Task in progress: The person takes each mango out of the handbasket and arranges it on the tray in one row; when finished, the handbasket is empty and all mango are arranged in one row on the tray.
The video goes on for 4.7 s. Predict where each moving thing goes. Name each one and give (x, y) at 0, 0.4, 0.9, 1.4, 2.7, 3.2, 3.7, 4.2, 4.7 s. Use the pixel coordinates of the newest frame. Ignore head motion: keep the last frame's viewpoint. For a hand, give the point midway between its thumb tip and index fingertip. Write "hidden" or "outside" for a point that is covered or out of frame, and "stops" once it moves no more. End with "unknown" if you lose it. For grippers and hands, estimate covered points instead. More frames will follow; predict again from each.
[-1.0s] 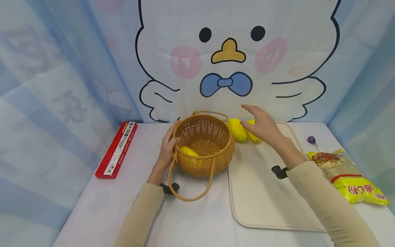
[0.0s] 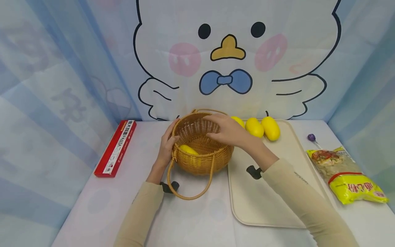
yellow mango: (189, 152) (189, 152) (189, 152) (189, 152) (188, 151) (190, 147) (193, 143) (194, 138) (198, 130)
right hand: (206, 126) (196, 134) (189, 144) (188, 146) (188, 150) (191, 146) (195, 141) (195, 136) (201, 128)

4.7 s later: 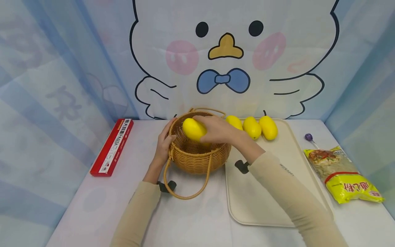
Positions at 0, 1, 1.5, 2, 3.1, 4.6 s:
yellow mango: (195, 130) (219, 112) (238, 108) (256, 104) (286, 119) (287, 130)
right hand: (198, 128) (223, 110) (241, 105) (258, 103) (287, 116) (295, 125)

